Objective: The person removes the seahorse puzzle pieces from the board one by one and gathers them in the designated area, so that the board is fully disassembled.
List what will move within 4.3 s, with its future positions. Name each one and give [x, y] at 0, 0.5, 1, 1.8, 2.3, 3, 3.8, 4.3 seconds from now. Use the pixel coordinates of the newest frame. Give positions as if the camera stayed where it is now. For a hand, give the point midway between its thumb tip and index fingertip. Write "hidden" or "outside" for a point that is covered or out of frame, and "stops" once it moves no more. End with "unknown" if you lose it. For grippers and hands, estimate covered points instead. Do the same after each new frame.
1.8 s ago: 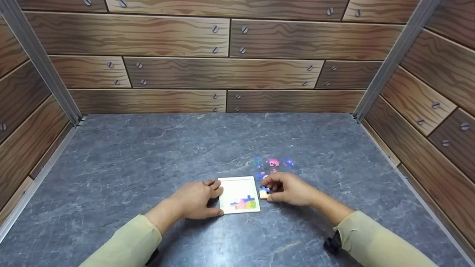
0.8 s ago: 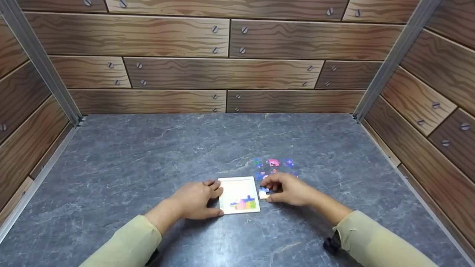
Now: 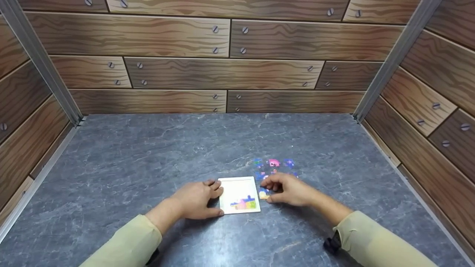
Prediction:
right hand: [270, 196] [271, 194] [255, 196] [248, 204] stops

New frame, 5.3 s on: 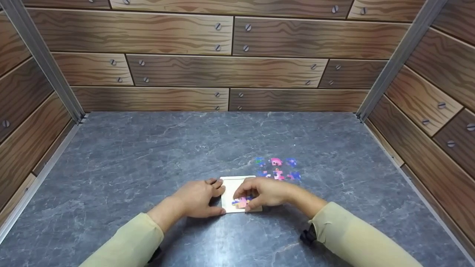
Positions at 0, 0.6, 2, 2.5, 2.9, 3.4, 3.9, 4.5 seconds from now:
pink and orange puzzle piece: [242, 202] [241, 202] [250, 193] [269, 189] [278, 190] [283, 192] stops
right hand: [247, 206] [246, 204] [256, 193] [274, 190] [284, 192] [289, 194] stops

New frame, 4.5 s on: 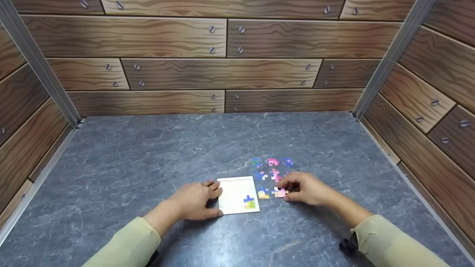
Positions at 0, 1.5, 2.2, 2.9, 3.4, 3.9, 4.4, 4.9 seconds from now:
right hand: [286, 195] [259, 198] [254, 206] stops

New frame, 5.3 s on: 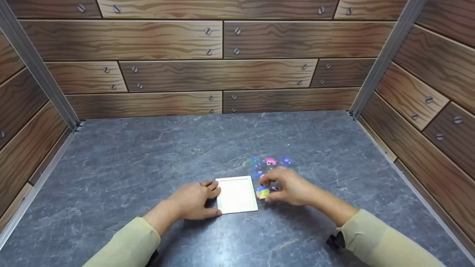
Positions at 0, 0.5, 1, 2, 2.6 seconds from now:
blue and lime green puzzle piece: [263, 192] [281, 187] [290, 186] [294, 189] [294, 190]
right hand: [269, 195] [286, 188] [295, 188] [297, 191] [298, 192]

